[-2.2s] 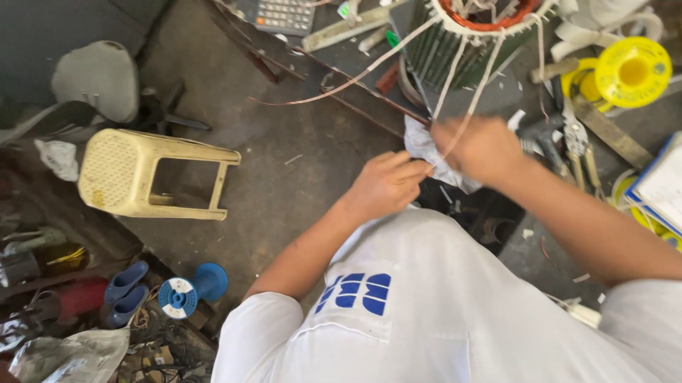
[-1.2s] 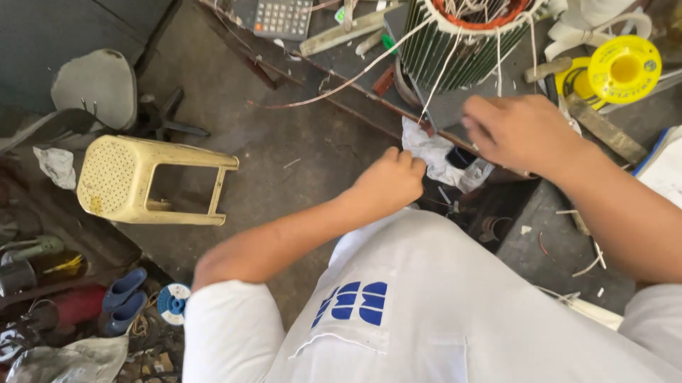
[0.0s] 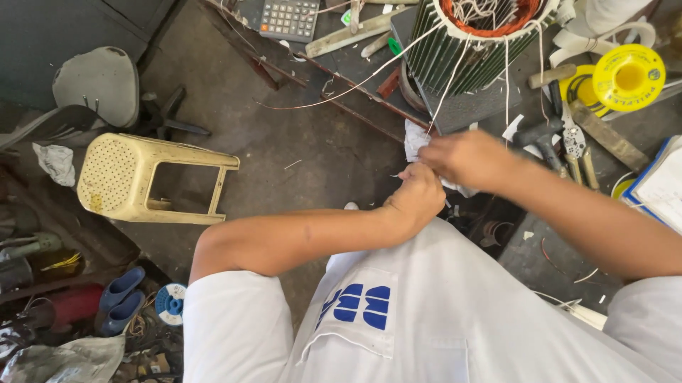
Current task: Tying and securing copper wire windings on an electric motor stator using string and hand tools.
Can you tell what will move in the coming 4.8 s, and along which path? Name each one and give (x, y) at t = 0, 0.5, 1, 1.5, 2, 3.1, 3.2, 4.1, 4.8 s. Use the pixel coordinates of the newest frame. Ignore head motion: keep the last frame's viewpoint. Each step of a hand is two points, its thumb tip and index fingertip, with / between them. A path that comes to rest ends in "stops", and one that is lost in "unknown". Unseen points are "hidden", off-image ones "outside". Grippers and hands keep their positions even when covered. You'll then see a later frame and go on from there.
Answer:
white-sleeved copper lead wire: (445, 89) (447, 85) (440, 94) (443, 86) (443, 97) (442, 97) (437, 98) (447, 104) (446, 85)
left hand: (408, 184)/(415, 188) (409, 179)/(412, 188) (407, 203)/(407, 205) (409, 163)/(418, 165) (419, 175)/(424, 170) (410, 178)/(417, 173) (409, 175)/(418, 174) (422, 191)/(420, 190) (372, 156)/(408, 174)
right hand: (430, 168)/(433, 165) (431, 144)/(435, 142) (424, 193)/(424, 193) (435, 140)/(433, 140) (431, 148)/(435, 148) (419, 172)/(423, 175) (429, 157)/(431, 160) (442, 185)/(444, 186) (434, 134)/(446, 143)

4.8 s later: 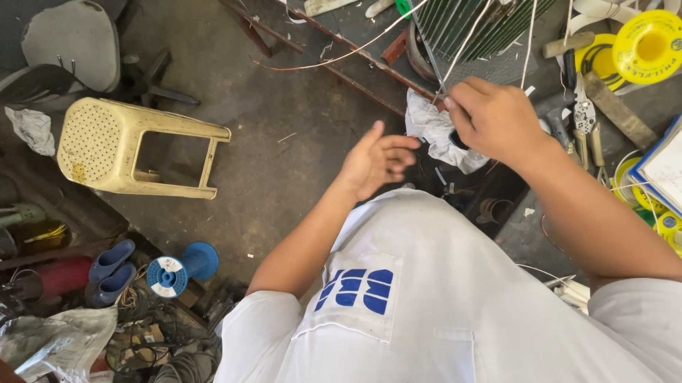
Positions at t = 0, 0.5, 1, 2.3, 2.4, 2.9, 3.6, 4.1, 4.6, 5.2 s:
white-sleeved copper lead wire: (465, 45) (466, 51) (473, 49) (466, 51) (467, 54) (466, 56) (460, 57) (455, 52) (450, 55) (470, 49)
metal utility knife: hidden hidden hidden hidden hidden hidden hidden hidden (502, 182) (475, 139)
left hand: (380, 123)/(416, 144) (432, 140)/(440, 135) (419, 147)/(428, 142) (411, 148)/(415, 149) (419, 153)/(419, 152) (421, 160)/(428, 162) (418, 153)/(427, 154) (416, 171)/(423, 178) (385, 132)/(416, 122) (422, 144)/(434, 141)
right hand: (450, 100)/(461, 110) (447, 131)/(448, 132) (465, 97)/(475, 99) (442, 135)/(449, 141) (443, 140)/(448, 145) (437, 151)/(435, 151) (442, 141)/(446, 145) (433, 167)/(438, 177) (505, 144)/(502, 148) (486, 150)/(482, 139)

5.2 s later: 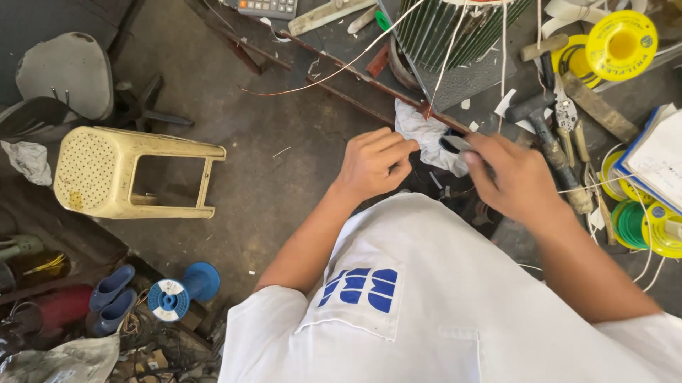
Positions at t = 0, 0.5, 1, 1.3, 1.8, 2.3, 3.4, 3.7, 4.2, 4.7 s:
metal utility knife: (458, 144) (432, 151) hidden hidden hidden hidden hidden hidden (405, 146) (435, 152)
left hand: (407, 152)/(419, 149) (401, 161)/(402, 170) (405, 157)/(402, 167) (412, 159)/(404, 166) (409, 155)/(404, 163) (409, 164)/(411, 162) (405, 148)/(400, 153) (400, 150)/(396, 157) (394, 156)/(394, 160) (392, 182)/(396, 186)
right hand: (470, 154)/(466, 144) (454, 158)/(453, 149) (467, 149)/(459, 130) (466, 153)/(451, 137) (488, 111)/(470, 95) (471, 114)/(460, 103) (441, 149)/(433, 137) (436, 147)/(427, 137) (418, 159)/(412, 148) (410, 182)/(405, 178)

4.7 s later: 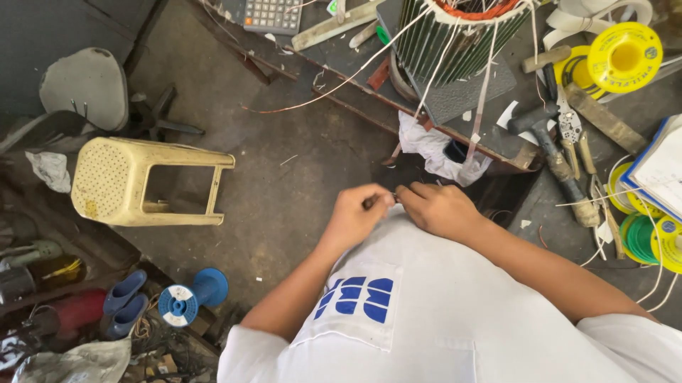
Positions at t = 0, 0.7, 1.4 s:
metal utility knife: (430, 170) (480, 182) hidden
left hand: (388, 199)/(393, 203) (388, 159)/(396, 153) (388, 179)/(399, 182)
right hand: (406, 199)/(401, 196) (471, 163)/(464, 160) (447, 140)/(452, 130)

